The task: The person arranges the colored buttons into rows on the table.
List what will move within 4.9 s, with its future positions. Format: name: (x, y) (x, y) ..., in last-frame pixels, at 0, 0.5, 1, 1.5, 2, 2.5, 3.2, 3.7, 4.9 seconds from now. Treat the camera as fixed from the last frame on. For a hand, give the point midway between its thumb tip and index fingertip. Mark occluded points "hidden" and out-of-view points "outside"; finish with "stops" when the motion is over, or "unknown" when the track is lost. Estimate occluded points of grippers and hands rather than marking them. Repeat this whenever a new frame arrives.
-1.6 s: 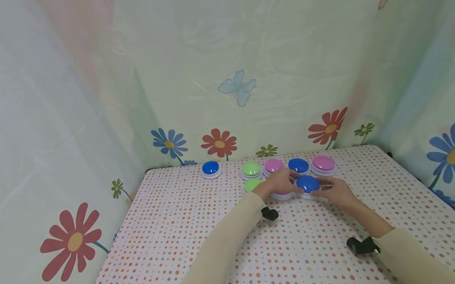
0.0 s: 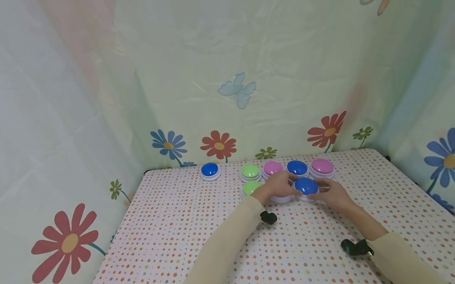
blue button with white base: (210, 170) (210, 170) (210, 170) (210, 170) (210, 170) (210, 170) (210, 169) (210, 169) (229, 161)
left hand: (312, 186) (303, 178) (269, 175) (232, 174) (213, 170) (211, 169) (216, 169) (216, 169) (235, 161)
right hand: (321, 187) (319, 180) (279, 166) (248, 166) (232, 162) (224, 164) (223, 167) (223, 167) (241, 160)

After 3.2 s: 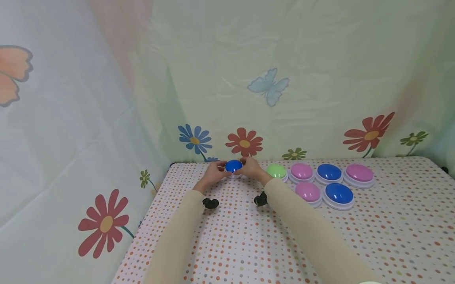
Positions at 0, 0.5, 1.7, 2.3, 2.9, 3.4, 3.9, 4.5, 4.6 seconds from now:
blue button with white base: (233, 167) (233, 167) (254, 160) (287, 164) (327, 172) (354, 178) (374, 184) (376, 192) (376, 193)
left hand: (239, 167) (239, 167) (260, 160) (293, 164) (331, 171) (358, 177) (378, 185) (379, 190) (379, 190)
right hand: (247, 165) (247, 166) (267, 160) (301, 163) (342, 171) (370, 178) (392, 185) (394, 192) (395, 193)

